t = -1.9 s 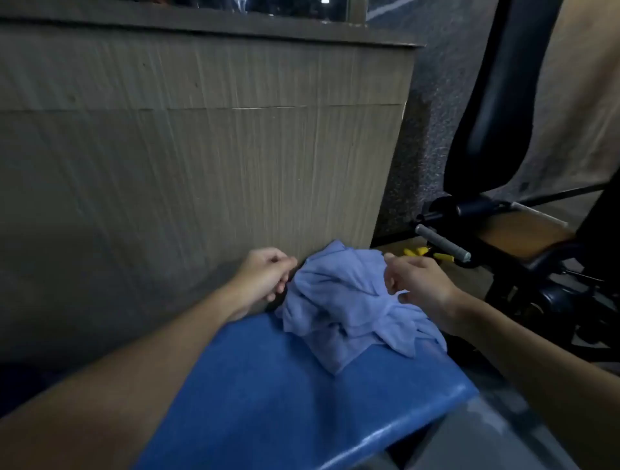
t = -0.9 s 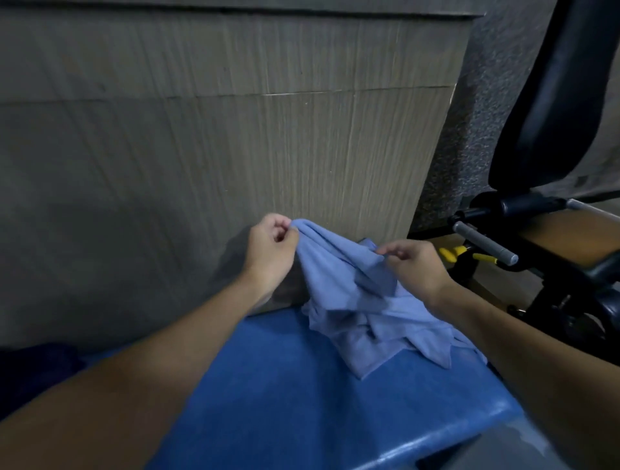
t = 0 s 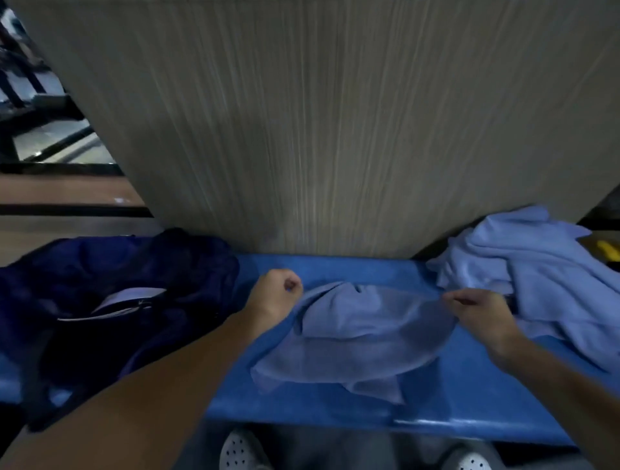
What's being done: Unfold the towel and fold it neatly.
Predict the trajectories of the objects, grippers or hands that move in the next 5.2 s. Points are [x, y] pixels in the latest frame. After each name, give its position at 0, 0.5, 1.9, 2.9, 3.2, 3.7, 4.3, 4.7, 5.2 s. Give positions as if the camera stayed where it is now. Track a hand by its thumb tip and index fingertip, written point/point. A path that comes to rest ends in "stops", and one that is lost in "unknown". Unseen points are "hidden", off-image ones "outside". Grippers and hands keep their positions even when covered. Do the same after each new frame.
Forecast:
light blue towel: [354, 337] [351, 339] [390, 274] [387, 257] [395, 241] [365, 362] [364, 357] [360, 350] [360, 351]
left hand: [296, 287]/[300, 292] [310, 305]/[299, 317] [251, 175]/[251, 159] [258, 163]/[256, 162] [268, 211]/[268, 211] [273, 338]/[271, 356] [304, 299]/[301, 290] [301, 285]/[301, 285] [301, 287]/[298, 286]
right hand: [444, 300]/[438, 300] [442, 310]/[436, 307] [577, 200]/[577, 194] [567, 186]/[573, 194] [532, 243]/[541, 248] [477, 376]/[477, 384] [419, 311]/[412, 300] [419, 292]/[416, 277] [415, 296]/[415, 298]

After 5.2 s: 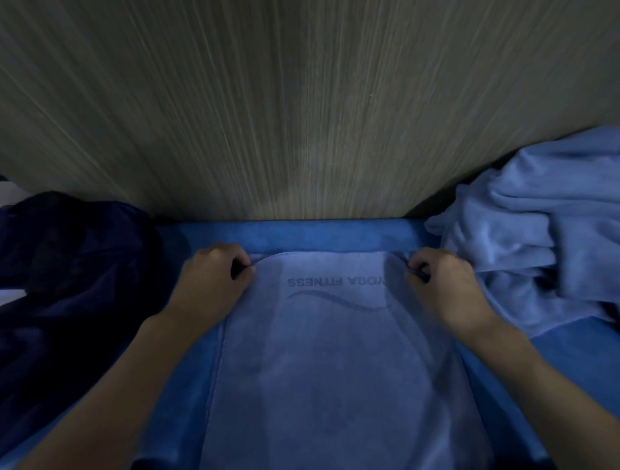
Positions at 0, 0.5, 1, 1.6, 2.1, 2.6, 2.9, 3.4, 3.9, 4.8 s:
light blue towel: [337, 357] [336, 357] [331, 363] outside hidden hidden hidden hidden hidden hidden
left hand: [251, 270]/[246, 269] [240, 264]/[238, 264] [225, 267]/[224, 265] [117, 275]/[105, 280] unknown
right hand: [413, 271]/[414, 275] [404, 270]/[397, 277] [403, 269]/[399, 273] outside unknown

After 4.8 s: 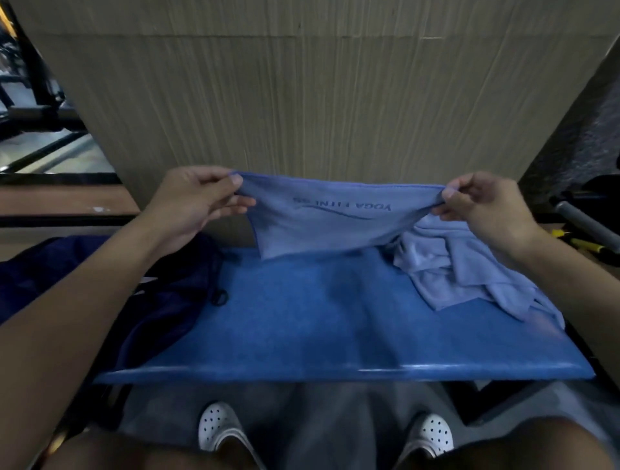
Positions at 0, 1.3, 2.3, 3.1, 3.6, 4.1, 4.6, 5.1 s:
light blue towel: [334, 213] [330, 309] [324, 306] [327, 307] [327, 308] [319, 318] [313, 328] [313, 325]
left hand: [239, 178]/[246, 179] [266, 282]/[265, 292] [286, 279]/[286, 270] [320, 314]/[320, 289] [302, 304]/[301, 281] [305, 308]/[308, 302] [305, 320]/[304, 307] [291, 279]/[281, 275]
right hand: [445, 189]/[445, 194] [392, 282]/[391, 287] [371, 286]/[378, 276] [339, 307]/[341, 286] [359, 303]/[365, 288] [353, 303]/[361, 300] [335, 302]/[337, 293] [337, 276]/[345, 279]

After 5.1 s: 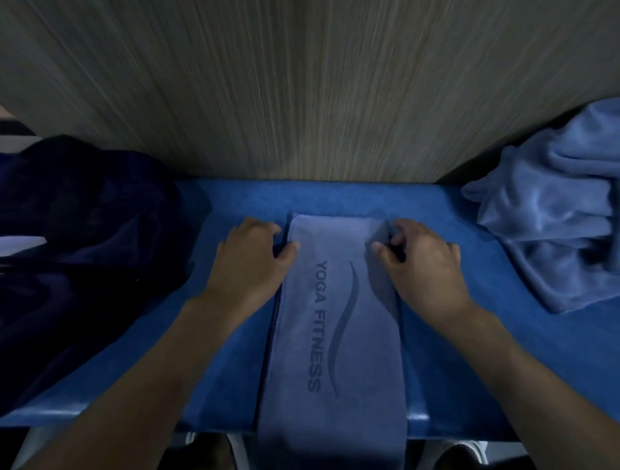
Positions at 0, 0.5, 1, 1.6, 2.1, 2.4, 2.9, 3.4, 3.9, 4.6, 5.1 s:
light blue towel: [335, 334] [335, 322] [339, 317] [339, 342] [339, 341] [340, 340] [339, 341] [339, 336] [347, 316] [348, 331] [348, 293]
left hand: [296, 243]/[279, 232] [301, 236]/[294, 224] [300, 226]/[302, 215] [288, 270]/[290, 265] [279, 266]/[280, 267] [290, 272]/[288, 276] [310, 270]/[302, 229] [307, 270]/[305, 229] [310, 270]/[301, 237] [325, 293]/[323, 261] [323, 278]/[325, 231]
right hand: [378, 241]/[394, 246] [367, 248]/[381, 224] [378, 236]/[385, 222] [394, 275]/[378, 261] [387, 276]/[379, 263] [381, 272]/[378, 272] [376, 278]/[383, 227] [371, 278]/[386, 255] [384, 266]/[388, 243] [390, 288]/[395, 265] [383, 281]/[391, 248]

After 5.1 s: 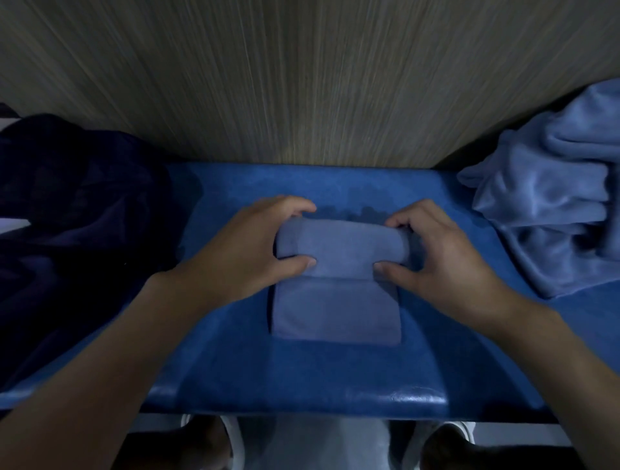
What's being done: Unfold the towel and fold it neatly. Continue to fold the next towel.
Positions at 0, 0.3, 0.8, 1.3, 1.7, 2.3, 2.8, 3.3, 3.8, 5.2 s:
light blue towel: [339, 278] [341, 275] [343, 291] [333, 279] [270, 185] [255, 159] stops
light blue towel: hidden hidden hidden hidden hidden hidden outside outside outside [388, 329]
left hand: [314, 263]/[317, 215] [324, 285]/[317, 247] [331, 306]/[344, 260] [317, 294]/[324, 243] [256, 194]/[242, 168] [247, 166]/[224, 144] [417, 123]/[398, 110] [560, 149]/[544, 141] outside [290, 304]/[271, 329]
right hand: [375, 266]/[384, 232] [366, 284]/[387, 257] [363, 293]/[357, 261] [351, 305]/[349, 244] [284, 210]/[297, 164] [268, 165]/[299, 142] [484, 135]/[482, 136] outside outside [436, 290]/[452, 302]

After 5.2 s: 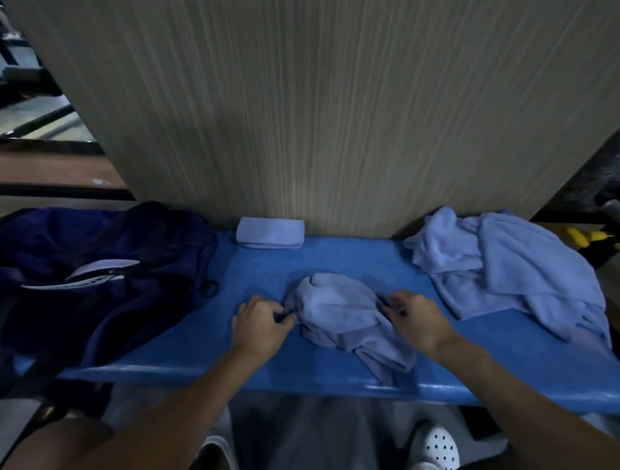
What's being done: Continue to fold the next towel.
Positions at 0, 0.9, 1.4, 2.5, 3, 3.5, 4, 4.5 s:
light blue towel: [347, 318] [340, 281] [332, 315] [338, 267] [343, 273] [360, 265] [367, 345] [348, 249]
left hand: [293, 315]/[280, 329] [245, 212]/[250, 216] [263, 310]/[246, 328] [211, 167]/[220, 176] [188, 125]/[195, 135] [197, 136]/[187, 135] [205, 206]/[208, 217] [209, 148]/[213, 154]
right hand: [383, 307]/[392, 315] [430, 230]/[426, 247] [404, 294]/[411, 313] [471, 225]/[469, 206] [508, 188]/[508, 184] [548, 175]/[546, 175] [534, 237]/[539, 256] [517, 181]/[517, 193]

